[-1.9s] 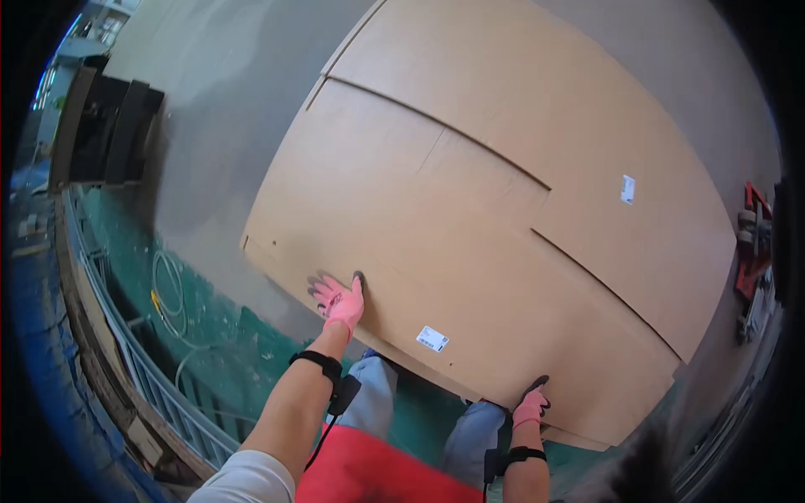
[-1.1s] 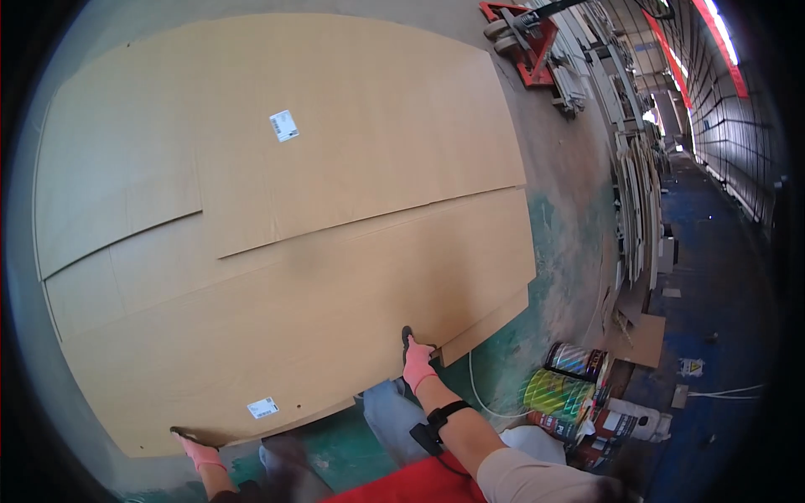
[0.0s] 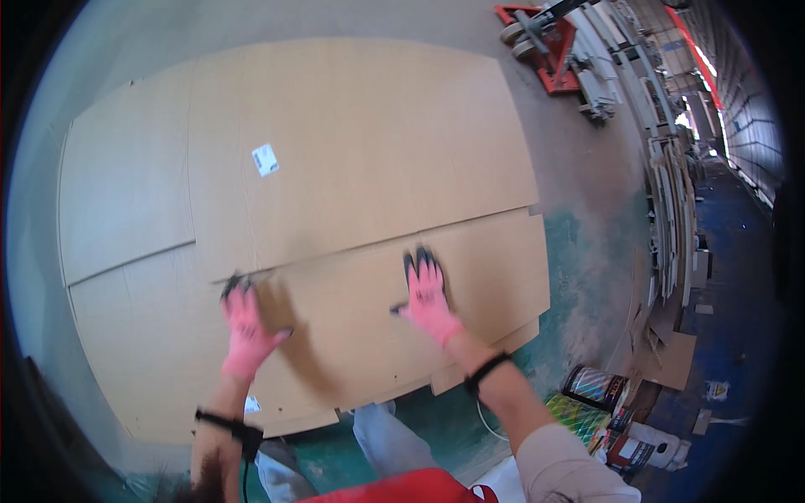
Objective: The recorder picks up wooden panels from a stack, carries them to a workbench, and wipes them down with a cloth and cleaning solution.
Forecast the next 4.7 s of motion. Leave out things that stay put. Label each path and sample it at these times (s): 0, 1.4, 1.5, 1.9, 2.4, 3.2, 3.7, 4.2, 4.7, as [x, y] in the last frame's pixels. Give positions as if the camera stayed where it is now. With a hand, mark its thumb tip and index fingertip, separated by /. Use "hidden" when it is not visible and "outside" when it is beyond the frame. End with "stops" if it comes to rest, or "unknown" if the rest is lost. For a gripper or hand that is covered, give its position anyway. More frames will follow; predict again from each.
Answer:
wide wooden panel with white label: [289, 145] [286, 146] [291, 154] [284, 160] [284, 156] [284, 149] [275, 150] [285, 143] [286, 143]
plain wooden panel: [459, 132] [461, 123] [465, 134] [468, 170] [470, 152] [462, 139] [451, 126] [459, 133] [459, 133]
left hand: [287, 333]/[250, 286] [301, 305]/[275, 258] [300, 301]/[278, 250] [293, 299]/[275, 254] unknown
right hand: [394, 311]/[412, 255] [435, 241]/[446, 190] [438, 244]/[448, 193] [437, 242]/[446, 201] [436, 248]/[445, 215] [429, 252]/[443, 220] [395, 280]/[395, 237] [354, 200]/[373, 167] unknown

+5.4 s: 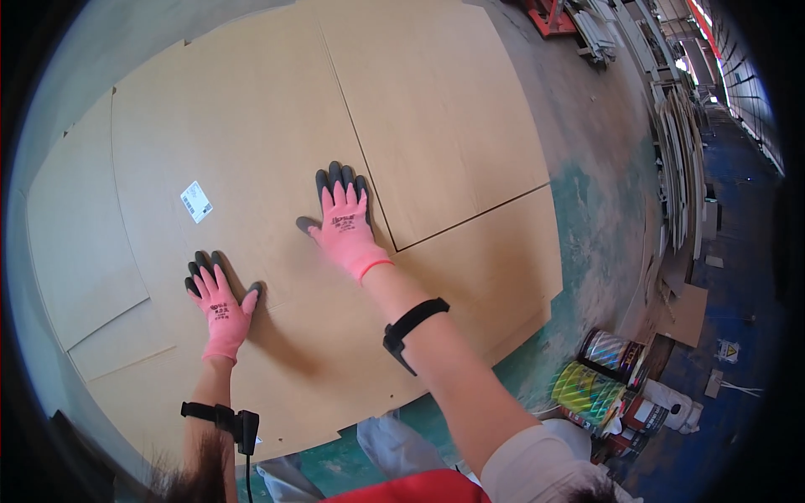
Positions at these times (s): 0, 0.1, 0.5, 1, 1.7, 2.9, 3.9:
plain wooden panel: [434, 107] [437, 110] [438, 107] [443, 92] [440, 78] stops
left hand: [254, 297]/[215, 268] [272, 334]/[231, 292] [272, 354]/[239, 309] [272, 345]/[242, 304] [118, 332]/[97, 313] [216, 471]/[202, 456] outside
right hand: [312, 229]/[329, 187] [344, 253]/[363, 197] [413, 277]/[419, 223] [391, 278]/[400, 219] [158, 310]/[141, 266] [262, 452]/[266, 422] outside

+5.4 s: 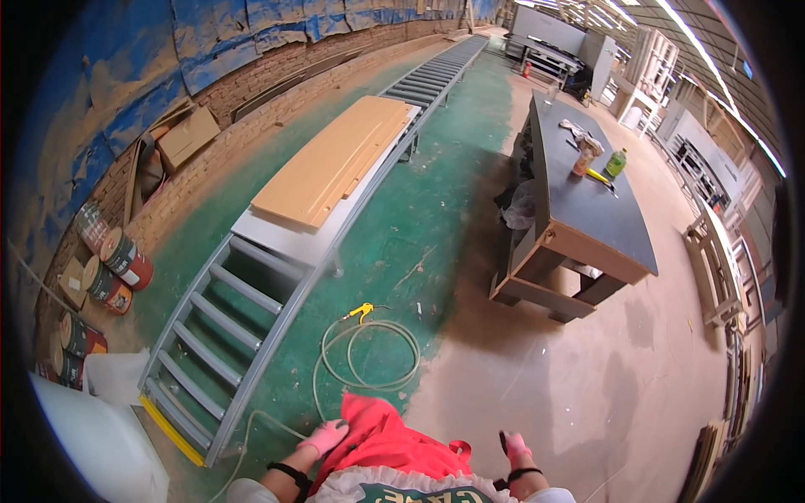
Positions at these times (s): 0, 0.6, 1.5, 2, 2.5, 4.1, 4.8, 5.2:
long grooved wooden panel with drilled holes: [333, 157] [333, 157] [333, 157] [333, 157] [336, 155] [374, 175] stops
left hand: [342, 427]/[340, 426] [347, 345]/[344, 349] [367, 185]/[365, 193] [330, 208]/[328, 216] [299, 171]/[288, 171] [296, 250]/[291, 256] [298, 240]/[290, 247] [302, 227]/[297, 235]
right hand: [497, 432]/[496, 437] [469, 298]/[468, 302] [489, 199]/[489, 202] [420, 170]/[418, 174] [402, 172]/[400, 176] [398, 180]/[394, 188] [404, 162]/[404, 172] [405, 161]/[405, 173]

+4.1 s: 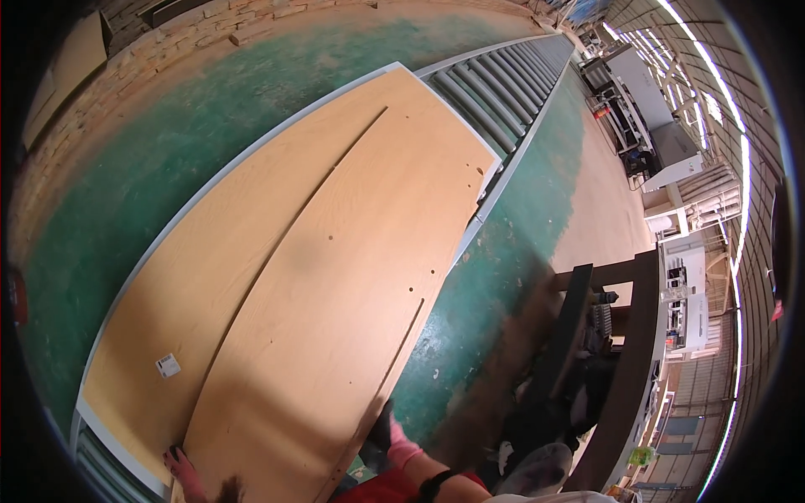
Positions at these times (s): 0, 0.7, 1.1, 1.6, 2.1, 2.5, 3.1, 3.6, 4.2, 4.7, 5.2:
long grooved wooden panel with drilled holes: [346, 308] [352, 308] [349, 308] [352, 306] [402, 279] [558, 299] [614, 491] outside outside outside outside
left hand: [179, 448]/[172, 446] [178, 440]/[168, 441] [182, 436]/[175, 436] [197, 393]/[195, 398] [179, 363]/[176, 367] [101, 337]/[103, 342] [363, 432]/[305, 404] outside outside outside outside
right hand: [386, 409]/[371, 405] [421, 350]/[408, 360] [423, 345]/[410, 355] [436, 340]/[418, 348] [470, 343]/[444, 344] [590, 405]/[571, 383] outside unknown

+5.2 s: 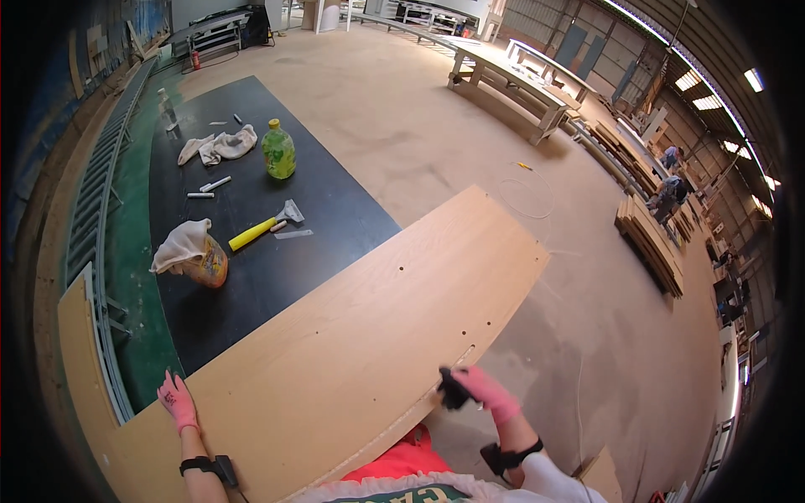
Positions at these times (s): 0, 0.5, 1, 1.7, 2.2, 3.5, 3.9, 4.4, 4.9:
long grooved wooden panel with drilled holes: [346, 365] [360, 364] [359, 367] [298, 382] stops
off-white wiping cloth: [181, 245] [181, 245] [181, 245] [179, 252] [208, 193] [280, 332] [303, 299] [310, 302] [312, 287]
left hand: [175, 379]/[167, 374] [178, 381]/[168, 375] [174, 382]/[167, 378] [189, 362]/[172, 363] [227, 291]/[186, 291] [262, 331]/[275, 325] [226, 315]/[195, 311] [231, 279]/[183, 271] [229, 276]/[200, 269]
right hand: [447, 372]/[440, 385] [437, 200]/[430, 207] [409, 193]/[409, 189] [195, 268]/[171, 236] [220, 183]/[211, 185] [280, 339]/[268, 321] [307, 296]/[298, 296] [316, 288]/[302, 293] [327, 269]/[304, 276]

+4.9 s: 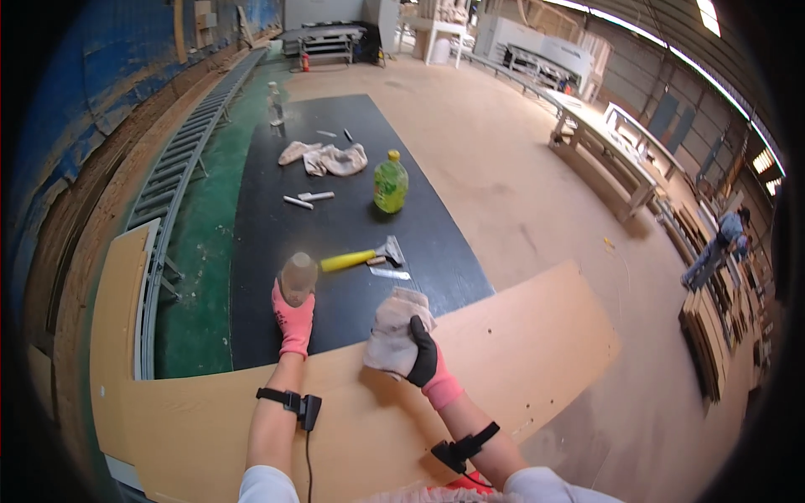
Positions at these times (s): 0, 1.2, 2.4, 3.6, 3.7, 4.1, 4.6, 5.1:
off-white wiping cloth: [396, 332] [390, 346] [326, 389] [513, 411] [529, 396] [546, 371] [551, 292] [490, 303]
plastic bottle with orange label: [297, 279] [347, 323] [292, 293] stops
left hand: [310, 294]/[281, 278] [337, 341]/[323, 309] [334, 354]/[315, 320] [481, 373]/[480, 345] [480, 373]/[480, 345] [480, 372]/[480, 343] [490, 376]/[483, 348] [496, 377]/[488, 349]
right hand: [417, 320]/[390, 319] [432, 332]/[401, 329] [358, 401]/[352, 374] [564, 399]/[571, 375] [570, 391]/[578, 367] [583, 367]/[598, 349] [570, 298]/[579, 283] [525, 302]/[527, 280]

